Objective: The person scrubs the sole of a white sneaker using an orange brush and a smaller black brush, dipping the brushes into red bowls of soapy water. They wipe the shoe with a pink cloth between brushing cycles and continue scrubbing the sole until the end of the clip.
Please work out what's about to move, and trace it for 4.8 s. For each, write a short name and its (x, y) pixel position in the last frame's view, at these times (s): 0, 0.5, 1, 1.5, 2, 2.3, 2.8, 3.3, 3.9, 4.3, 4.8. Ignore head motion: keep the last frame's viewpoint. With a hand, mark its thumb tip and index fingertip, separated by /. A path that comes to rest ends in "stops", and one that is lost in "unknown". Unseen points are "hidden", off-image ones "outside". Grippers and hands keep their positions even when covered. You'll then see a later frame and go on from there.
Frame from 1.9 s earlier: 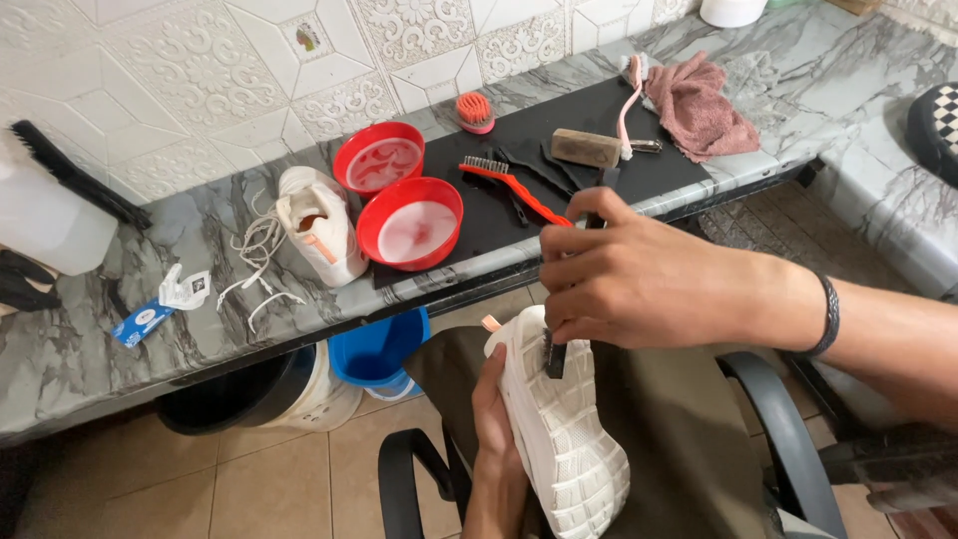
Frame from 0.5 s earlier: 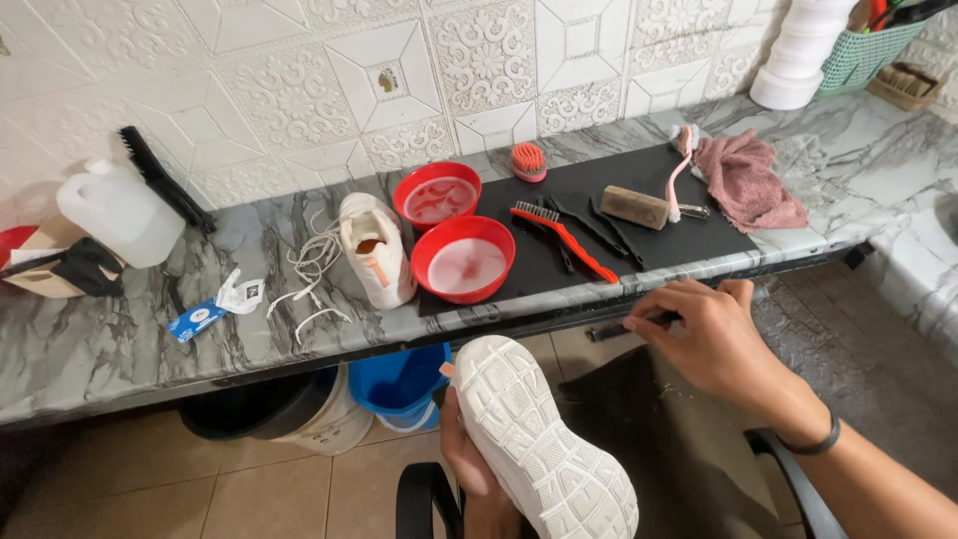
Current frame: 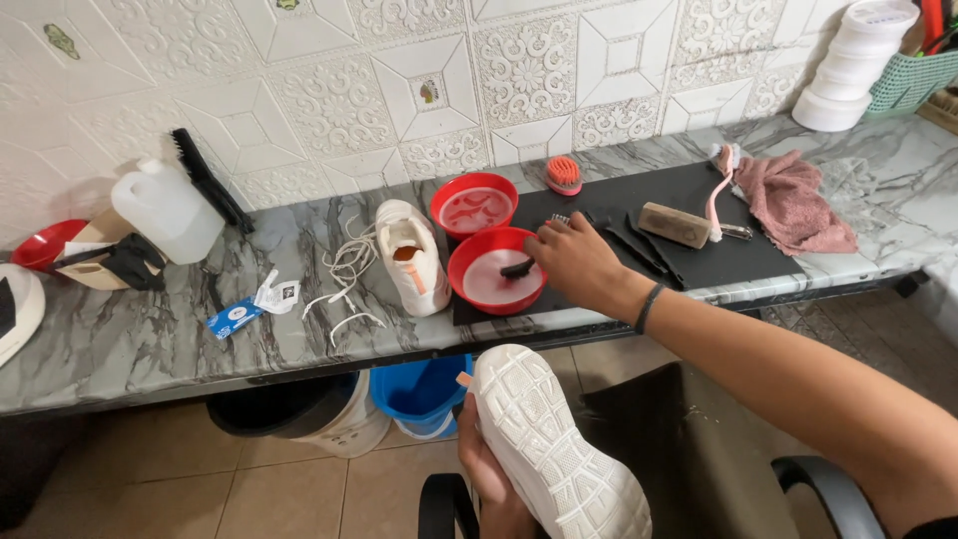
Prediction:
white sneaker with ridged sole: (554, 446) (579, 470) (609, 481) (594, 475) (597, 474) (606, 480) (604, 483) (596, 478) (574, 457) (578, 455) (592, 469)
small black brush: (557, 255) (681, 350) (703, 441) (667, 446) (727, 397) (684, 418) (721, 389) (734, 392) (647, 442) (641, 437) (634, 412)
left hand: (466, 397)/(505, 368) (494, 399)/(540, 375) (534, 401)/(573, 380) (526, 395)/(565, 378) (521, 406)/(559, 387) (529, 405)/(583, 381) (525, 413)/(566, 401) (514, 408)/(563, 386) (520, 433)/(513, 393) (511, 428)/(515, 389) (539, 422)/(550, 393)
right hand: (554, 259)/(536, 254) (658, 356)/(652, 351) (677, 456)/(679, 455) (646, 462)/(645, 457) (692, 416)/(690, 406) (657, 436)/(654, 428) (699, 399)/(696, 393) (702, 389)/(698, 390) (647, 445)/(637, 438) (631, 438)/(633, 439) (626, 419)/(629, 415)

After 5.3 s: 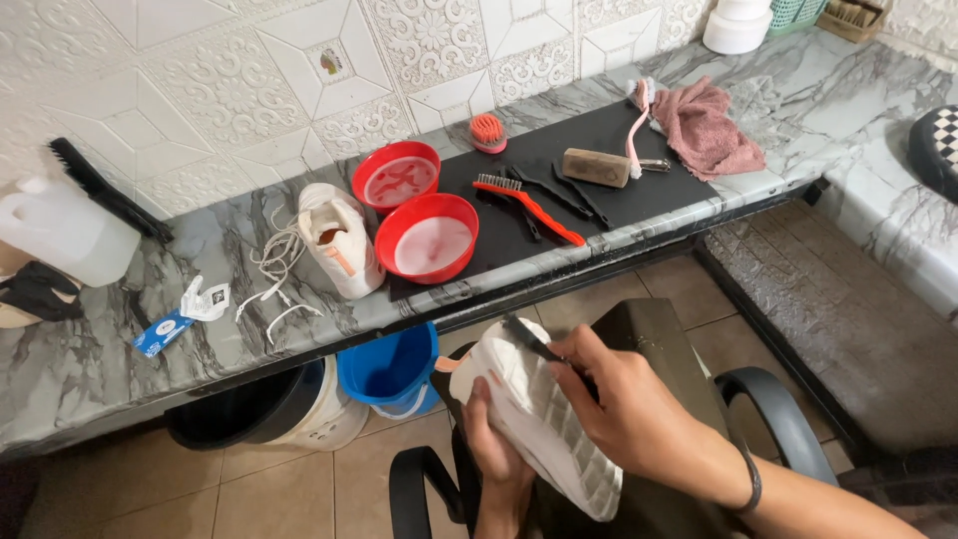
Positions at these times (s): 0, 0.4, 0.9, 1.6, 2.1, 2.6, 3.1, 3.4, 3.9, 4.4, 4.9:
white sneaker with ridged sole: (542, 416) (544, 420) (512, 414) (529, 417) (539, 423) (554, 430) (541, 431) stops
small black brush: (563, 359) (563, 356) (576, 303) (486, 237) (576, 256) (671, 317) (634, 328) (656, 317) (616, 346) (601, 367) (611, 343)
left hand: (476, 383)/(503, 352) (488, 380)/(501, 350) (426, 370)/(466, 345) (447, 370)/(490, 342) (454, 367)/(500, 339) (477, 371)/(522, 347) (464, 377)/(503, 356) (455, 381)/(495, 352) (470, 373)/(519, 342) stops
right hand: (555, 369)/(555, 363) (556, 362)/(558, 360) (580, 313)/(563, 300) (493, 246)/(475, 244) (545, 263)/(545, 266) (639, 325)/(635, 323) (606, 346)/(601, 338) (623, 327)/(617, 324) (595, 370)/(588, 368) (570, 394)/(562, 393) (588, 364)/(581, 364)

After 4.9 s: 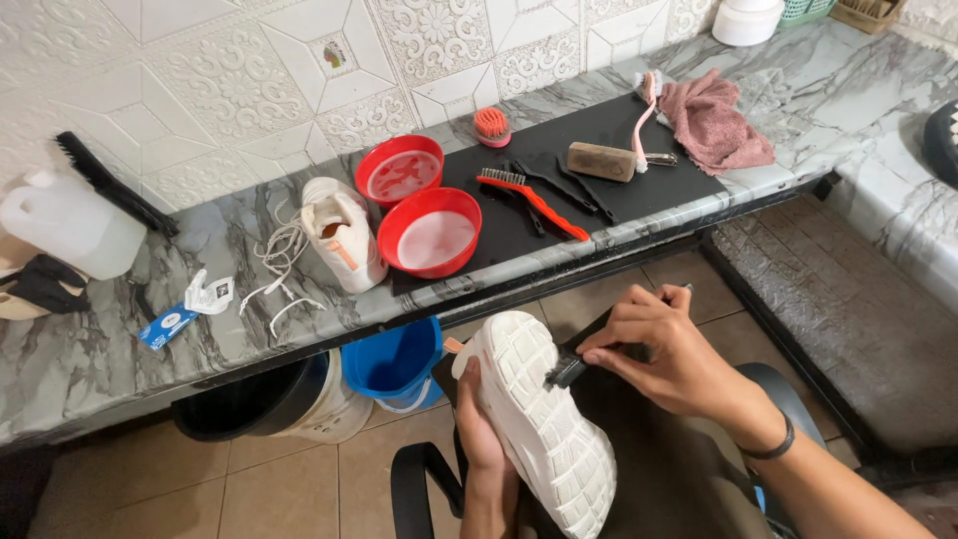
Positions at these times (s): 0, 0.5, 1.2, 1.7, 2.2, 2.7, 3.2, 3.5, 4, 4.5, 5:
white sneaker with ridged sole: (542, 422) (530, 414) (514, 409) (526, 415) (537, 421) (537, 421) (531, 423) (535, 418) (546, 427) (532, 424) (549, 429)
small black brush: (611, 338) (567, 217) (509, 201) (561, 226) (574, 316) (573, 321) (565, 349) (590, 337) (592, 354) (624, 306) (582, 335)
left hand: (468, 361)/(513, 337) (447, 356)/(480, 342) (439, 356)/(449, 338) (453, 359)/(496, 342) (471, 356)/(505, 340) (462, 366)/(492, 357) (466, 367)/(505, 355) (475, 360)/(505, 344) (478, 370)/(530, 340) (478, 375)/(497, 351) (494, 374)/(515, 395)
right hand: (587, 359)/(580, 359) (530, 227)/(536, 229) (510, 207)/(490, 202) (530, 240)/(530, 244) (547, 336)/(552, 340) (547, 342)/(551, 346) (539, 371)/(540, 367) (571, 354)/(571, 354) (568, 370)/(565, 371) (598, 320)/(596, 317) (561, 364)/(549, 360)

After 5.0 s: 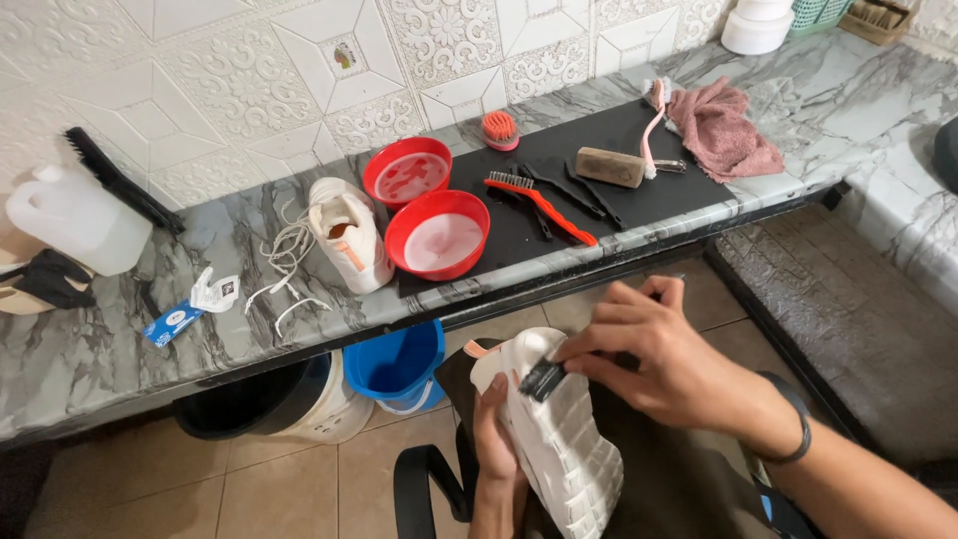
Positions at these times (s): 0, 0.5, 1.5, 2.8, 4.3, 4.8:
white sneaker with ridged sole: (554, 434) (532, 428) (536, 433) (548, 432) (536, 425) (533, 409)
small black brush: (591, 341) (634, 298) (616, 293) (595, 337) (623, 279) (603, 158)
left hand: (500, 378)/(521, 400) (489, 388)/(489, 360) (493, 394)/(500, 361) (503, 380)/(525, 360) (494, 386)/(498, 359) (501, 387)/(490, 373)
right hand: (569, 369)/(557, 365) (611, 313)/(598, 301) (598, 305)/(593, 307) (562, 373)/(562, 372) (589, 294)/(591, 289) (576, 164)/(572, 143)

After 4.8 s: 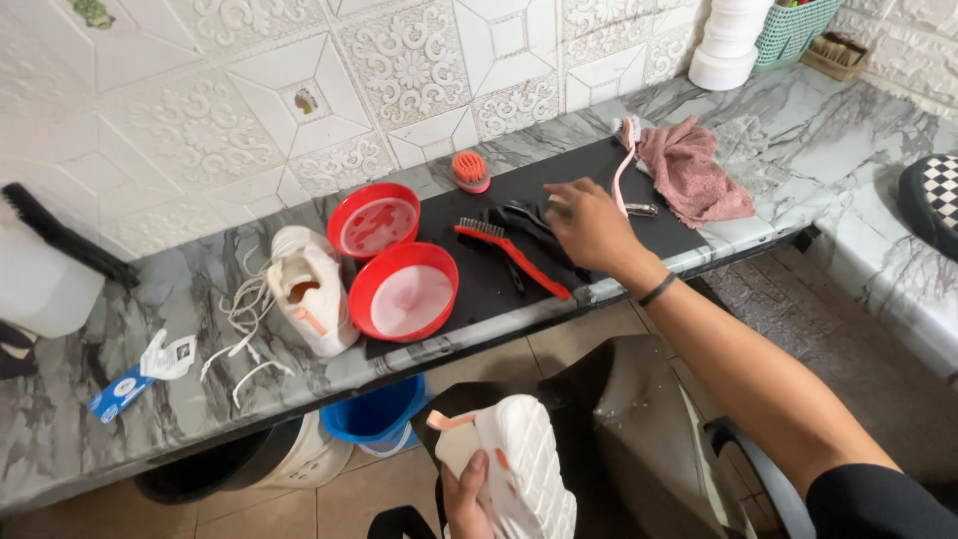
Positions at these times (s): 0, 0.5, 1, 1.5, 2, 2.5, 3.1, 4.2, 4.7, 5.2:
white sneaker with ridged sole: (515, 472) (518, 423) (588, 470) (569, 467) (557, 469) (557, 468) (523, 436) (538, 485) (531, 482) (528, 484)
small black brush: (576, 210) (606, 207) stops
pink cloth: (690, 174) (729, 136) (661, 450) (588, 363) (676, 370) (670, 370) (630, 415) (588, 370) (668, 322) (600, 411)
left hand: (480, 452)/(470, 431) (474, 394)/(461, 376) (563, 418)/(551, 383) (582, 414)/(566, 389) (543, 425)/(519, 390) (514, 430)/(494, 383) (473, 411)/(448, 373) (435, 427)/(469, 393) (423, 421)/(428, 392) (426, 436)/(474, 408)
right hand: (550, 211)/(546, 189) (755, 128)/(757, 134) (701, 485)/(665, 409) (577, 349)/(532, 325) (733, 430)/(662, 387) (725, 333)/(675, 314) (666, 461)/(647, 396) (624, 373)/(604, 325) (663, 340)/(651, 289) (609, 421)/(570, 408)

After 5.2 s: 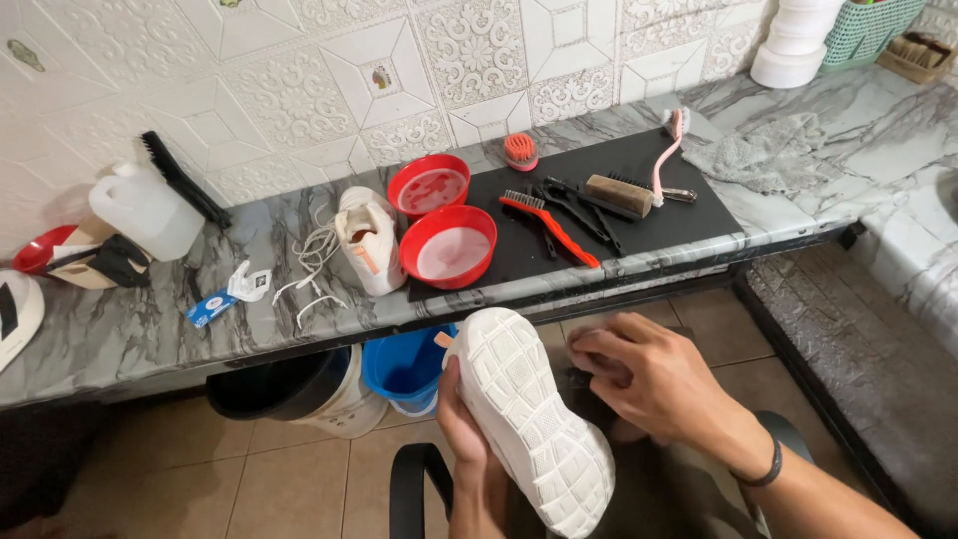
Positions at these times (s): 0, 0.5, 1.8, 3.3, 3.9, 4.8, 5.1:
white sneaker with ridged sole: (531, 419) (540, 418) (520, 409) (498, 413) (546, 433) (490, 419) (517, 433)
small black brush: (639, 184) (639, 184) (627, 195) (499, 218) (681, 321) (588, 383) (585, 366)
pink cloth: (606, 367) (606, 359) (731, 165) stops
left hand: (447, 364)/(492, 349) (463, 359)/(512, 333) (461, 371)/(473, 352) (434, 373)/(451, 351) (462, 375)/(509, 358) (415, 419)/(426, 369) (434, 392)/(470, 357)
right hand: (609, 367)/(575, 350) (616, 386)/(572, 345) (609, 185)/(598, 190) (517, 214)/(491, 215) (706, 330)/(685, 318) (591, 384)/(581, 379) (564, 385)/(559, 383)

